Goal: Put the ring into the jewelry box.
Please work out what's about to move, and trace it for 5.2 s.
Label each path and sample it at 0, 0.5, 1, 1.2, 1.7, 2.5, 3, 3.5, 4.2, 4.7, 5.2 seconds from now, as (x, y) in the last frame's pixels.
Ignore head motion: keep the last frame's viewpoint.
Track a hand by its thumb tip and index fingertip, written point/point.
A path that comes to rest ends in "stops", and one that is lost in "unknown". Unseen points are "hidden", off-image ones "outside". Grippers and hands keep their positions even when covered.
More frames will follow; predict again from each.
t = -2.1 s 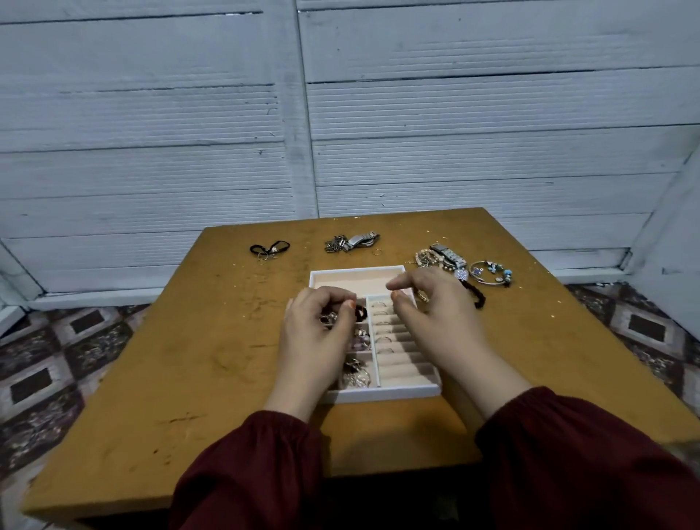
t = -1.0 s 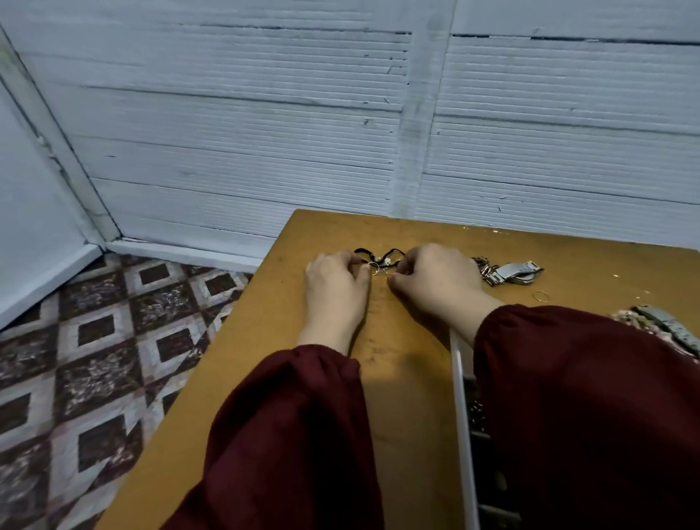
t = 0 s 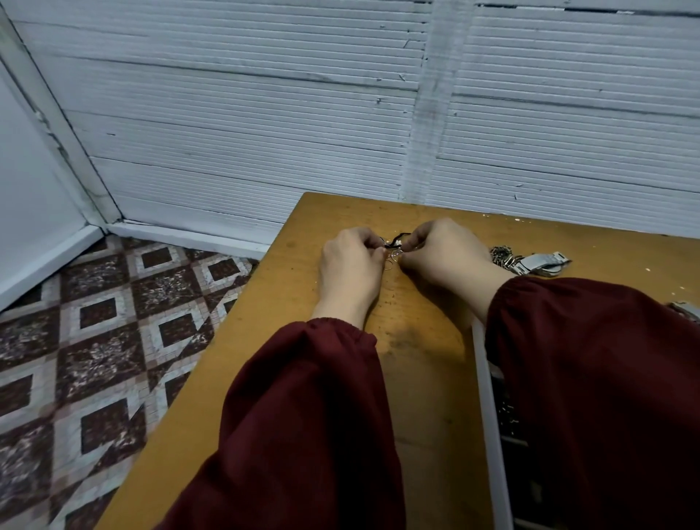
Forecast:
thin metal ring: (395, 257) (394, 253) (425, 246) (461, 271) outside outside outside outside outside outside outside
thin metal ring: (388, 258) (386, 254) (395, 252) (416, 265) (607, 426) outside outside outside outside outside outside
left hand: (382, 246)/(384, 247) (376, 245)/(375, 239) (394, 250)/(391, 248) (411, 270)/(412, 265) (579, 432)/(610, 425) outside outside outside outside outside outside
right hand: (399, 257)/(410, 256) (402, 250)/(407, 256) (430, 242)/(439, 251) (468, 264)/(478, 277) outside outside outside outside outside outside outside

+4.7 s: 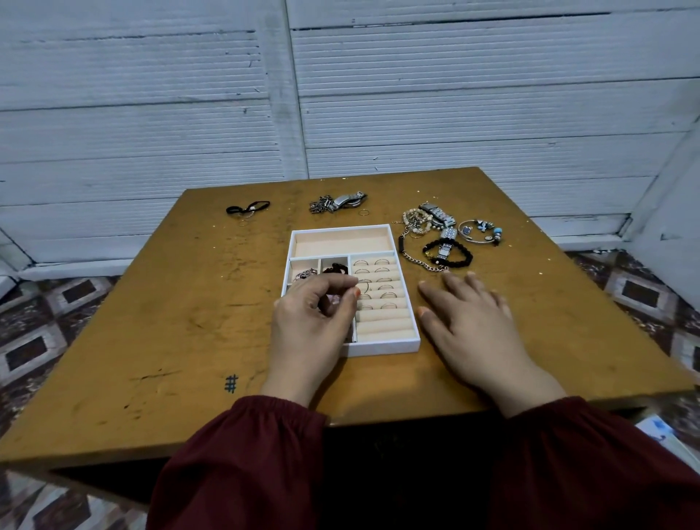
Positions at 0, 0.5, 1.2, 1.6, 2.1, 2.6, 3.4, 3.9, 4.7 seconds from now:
thin metal ring: (362, 287) (368, 311) (370, 317) (370, 319) (367, 320) (367, 320) hidden hidden hidden
left hand: (353, 290)/(357, 280) (363, 307)/(367, 300) (360, 314)/(371, 312) (355, 313)/(367, 316) (347, 301)/(363, 300) (341, 279)/(355, 279) (236, 222)/(240, 210) (235, 219)/(236, 216) (244, 215)/(239, 214)
right hand: (420, 304)/(419, 277) (414, 308)/(417, 276) (415, 309)/(418, 277) (414, 308)/(418, 276) (439, 300)/(423, 279) (423, 266)/(420, 249) (263, 213)/(264, 205) (253, 206)/(247, 205) (247, 208)/(253, 211)

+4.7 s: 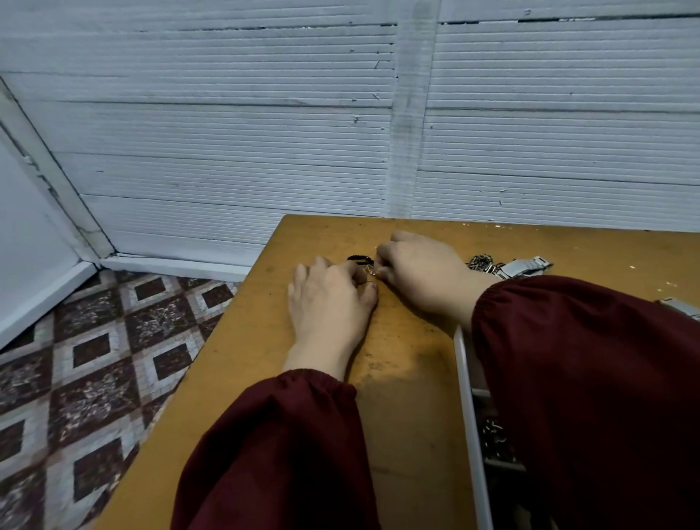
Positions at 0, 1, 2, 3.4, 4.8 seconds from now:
ring with pale square ornament: hidden (394, 280) (401, 286) outside outside
thin metal ring: hidden hidden (363, 275) (549, 526) outside
left hand: (374, 276)/(362, 270) (380, 280)/(367, 276) (350, 258)/(352, 269) (517, 514)/(540, 507) (505, 528)/(516, 513)
right hand: (374, 262)/(378, 264) (396, 263)/(396, 276) (403, 272)/(401, 283) outside outside

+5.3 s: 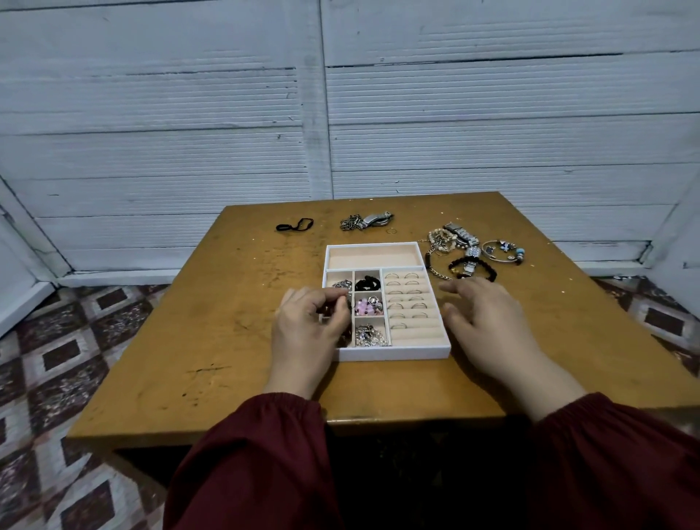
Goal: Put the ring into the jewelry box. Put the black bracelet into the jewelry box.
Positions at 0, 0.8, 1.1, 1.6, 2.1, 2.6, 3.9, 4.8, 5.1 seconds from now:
thin metal ring: (348, 295) (424, 313) (423, 319) (422, 322) stops
silver chain bracelet with dark plate: (432, 270) (432, 270) (432, 270) (432, 270) (432, 270) (432, 270) (432, 270) (432, 270) (450, 274)
left hand: (343, 298)/(347, 290) (421, 309)/(418, 307) (422, 314)/(420, 313) (410, 320)/(421, 317) (408, 326)/(421, 323) (408, 320)/(419, 303) (452, 256)/(454, 249) (432, 253)/(416, 242) (434, 256)/(417, 244)
right hand: (445, 302)/(438, 281) (454, 325)/(449, 295) (456, 325)/(449, 295) (456, 325)/(449, 296) (456, 325)/(449, 295) (457, 324)/(450, 295) (500, 267)/(501, 259) (497, 249)/(495, 250) (497, 252)/(494, 247)

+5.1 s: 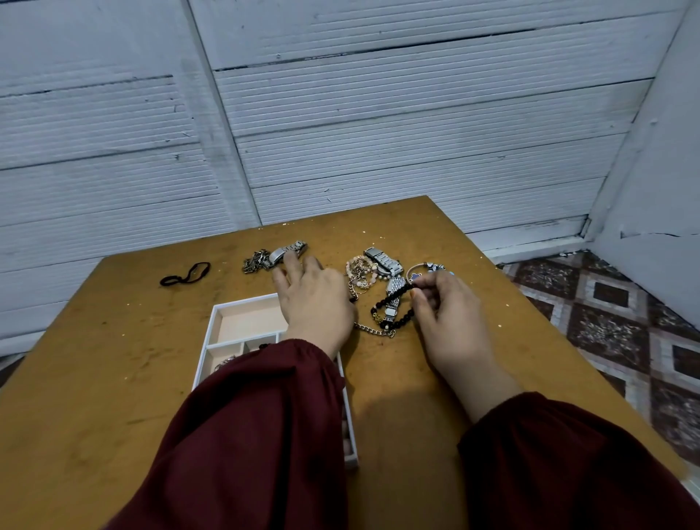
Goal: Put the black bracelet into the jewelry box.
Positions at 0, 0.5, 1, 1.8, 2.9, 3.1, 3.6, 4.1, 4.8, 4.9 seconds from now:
silver chain bracelet with dark plate: (363, 326) (352, 311) (351, 284) (328, 258) (85, 331) (105, 329) (143, 323) (147, 311) (181, 332) (189, 337)
black beaded bracelet: (395, 307) (394, 307) (394, 309) (403, 314) (248, 377) (250, 367) (250, 362) (247, 360) (246, 367) (245, 368)
left hand: (348, 298)/(328, 284) (339, 273)/(333, 282) (354, 259)/(345, 267) (330, 238)/(319, 227) (117, 294)/(96, 278) (136, 293)/(112, 283) (157, 298)/(140, 287) (154, 288)/(134, 279) (180, 316)/(164, 306) (184, 324)/(173, 309)
right hand: (417, 288)/(413, 282) (418, 286)/(414, 280) (411, 292)/(406, 287) (405, 279)/(401, 278) (261, 333)/(254, 329) (269, 324)/(258, 322) (268, 321)/(259, 318) (264, 321)/(255, 315) (265, 327)/(255, 323) (262, 329)/(252, 325)

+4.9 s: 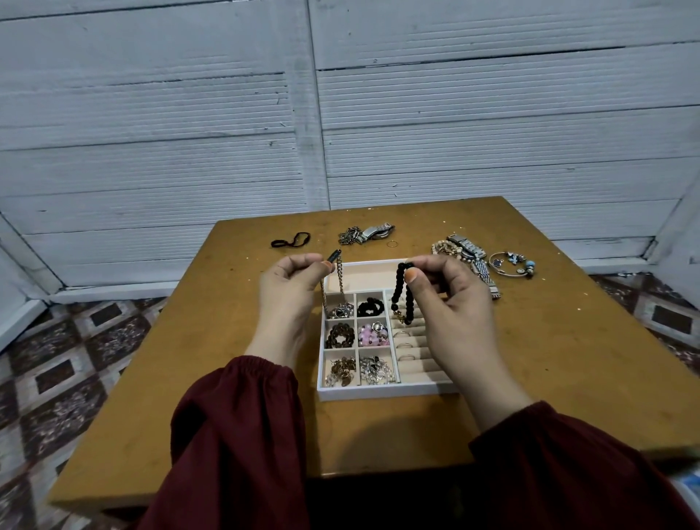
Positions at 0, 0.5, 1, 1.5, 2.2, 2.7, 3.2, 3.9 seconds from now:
silver chain bracelet with dark plate: (334, 276) (341, 299) (347, 304) stops
black beaded bracelet: (402, 293) (398, 292) (400, 292) (399, 291) (371, 289) (365, 286) (365, 291) (367, 298)
left hand: (331, 266)/(322, 254) (336, 300)/(334, 292) (339, 292)/(341, 294) (315, 287)/(317, 284) (309, 313)/(295, 290) stops
right hand: (409, 270)/(407, 264) (405, 268)/(402, 262) (407, 269)/(404, 263) (405, 269)/(401, 262) (373, 267)/(370, 263) (371, 261)/(368, 257) (366, 290)/(370, 281) (385, 289)/(367, 286)

